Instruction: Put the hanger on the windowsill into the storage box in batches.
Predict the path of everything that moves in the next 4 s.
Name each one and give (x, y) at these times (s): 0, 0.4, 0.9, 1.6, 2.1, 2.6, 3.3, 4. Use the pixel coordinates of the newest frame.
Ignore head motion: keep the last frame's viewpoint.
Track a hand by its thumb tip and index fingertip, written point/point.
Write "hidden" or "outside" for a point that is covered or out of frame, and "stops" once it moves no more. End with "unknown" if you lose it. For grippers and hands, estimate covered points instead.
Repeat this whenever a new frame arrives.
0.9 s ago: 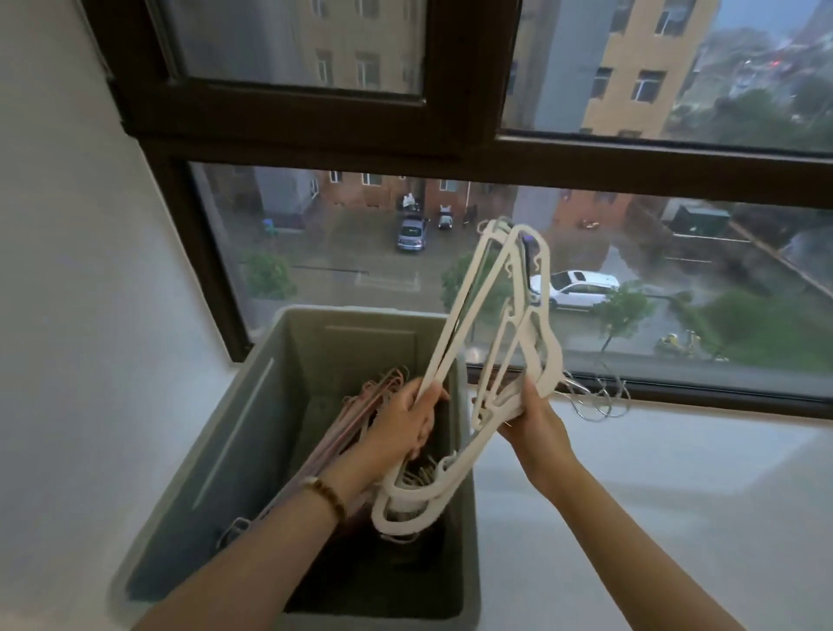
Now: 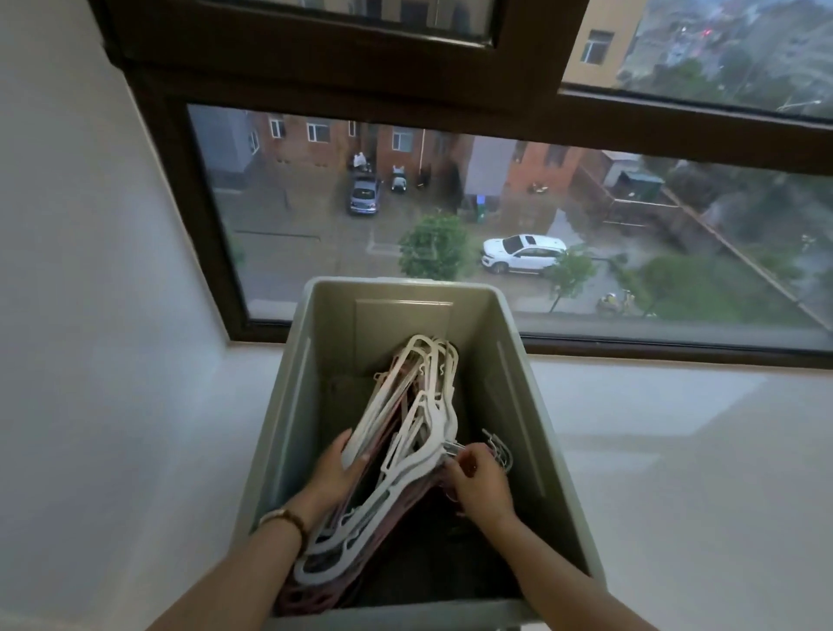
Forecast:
left hand: (371, 452)/(356, 428) (364, 453)/(364, 429) (356, 467)/(343, 426) (347, 428)/(351, 454) (362, 422)/(364, 428) (378, 373)/(398, 383) (388, 375)/(410, 406) (363, 425)/(367, 420)
right hand: (447, 457)/(451, 463) (461, 459)/(512, 474) (407, 475)/(434, 501) (369, 501)/(373, 500) (376, 491)/(388, 515) (432, 376)/(465, 371) (411, 395)/(420, 404) (429, 435)/(436, 414)

